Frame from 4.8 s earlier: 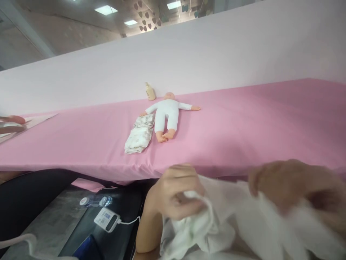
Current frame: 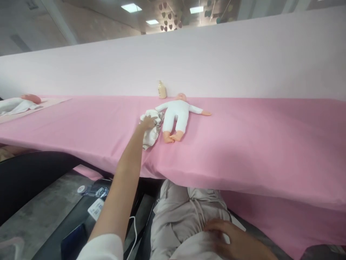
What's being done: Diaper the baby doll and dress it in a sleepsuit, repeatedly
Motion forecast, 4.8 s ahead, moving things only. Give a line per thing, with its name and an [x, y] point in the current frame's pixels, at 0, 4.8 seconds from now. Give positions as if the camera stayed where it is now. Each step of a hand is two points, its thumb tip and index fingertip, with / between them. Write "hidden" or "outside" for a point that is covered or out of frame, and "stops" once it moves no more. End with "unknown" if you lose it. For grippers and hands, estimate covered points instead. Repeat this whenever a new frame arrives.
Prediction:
left hand: [155, 126]/[157, 118] [211, 198]/[232, 194]

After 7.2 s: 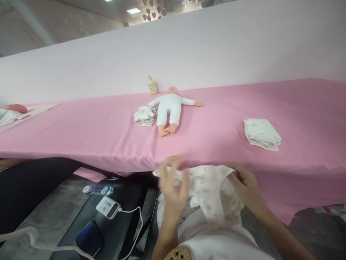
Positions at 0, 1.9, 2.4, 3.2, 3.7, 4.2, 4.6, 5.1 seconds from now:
baby doll with white body: [170, 105] [170, 105] [170, 105] [170, 105] [168, 104] [188, 85] [207, 108] [210, 108]
white long-sleeved baby top: [210, 194] [230, 186] [228, 135] [212, 117] [212, 117] [212, 117] [212, 117] [188, 118]
left hand: [189, 172]/[184, 160] [138, 137]/[132, 150] [184, 110]/[182, 112] [182, 104]/[178, 94] [170, 96]/[161, 98] unknown

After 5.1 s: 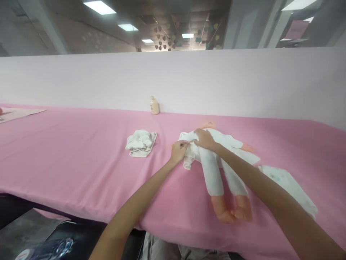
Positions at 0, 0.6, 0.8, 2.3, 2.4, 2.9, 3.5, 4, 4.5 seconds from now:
baby doll with white body: [219, 144] [211, 138] [210, 138] [212, 148] [214, 146] [211, 145] [203, 148] [209, 152] [211, 151]
white long-sleeved baby top: [191, 152] [191, 156] [192, 159] [185, 152] [185, 151] [185, 152] [180, 149] [187, 143] [196, 145]
left hand: [187, 145]/[190, 144] [184, 135]/[180, 134] [189, 142]/[187, 133] [188, 130]/[186, 132] [188, 129]/[187, 130] [191, 129]/[194, 129] [203, 133]/[207, 129] [207, 144]/[220, 132] [206, 149]/[199, 149]
right hand: [198, 140]/[195, 133] [188, 130]/[190, 124] [189, 130]/[191, 123] [219, 147]/[225, 146] [220, 148]/[223, 151] [219, 150]/[220, 151] [215, 154]/[217, 153] [224, 151]/[221, 153] [225, 155]/[224, 154]

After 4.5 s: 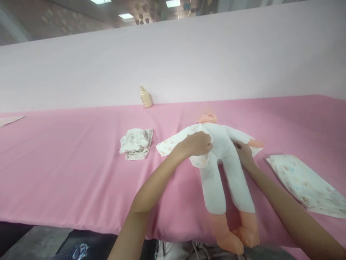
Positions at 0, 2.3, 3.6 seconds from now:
white long-sleeved baby top: [197, 137] [198, 140] [201, 144]
left hand: [211, 146]/[203, 148] [227, 123]/[230, 115] [210, 121]/[211, 112]
right hand: [231, 146]/[229, 144] [238, 104]/[239, 104] [223, 133]/[209, 128]

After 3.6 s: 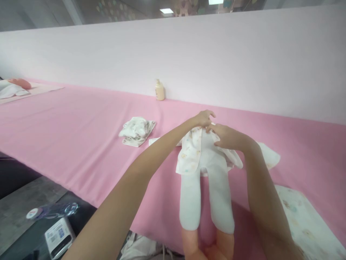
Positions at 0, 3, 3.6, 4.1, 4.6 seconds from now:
white long-sleeved baby top: [194, 150] [169, 156] [166, 172] stops
white patterned baby pants: [305, 222] [305, 222] [305, 222] outside outside
left hand: [211, 129]/[216, 120] [162, 140]/[162, 136] [184, 150]/[187, 148] unknown

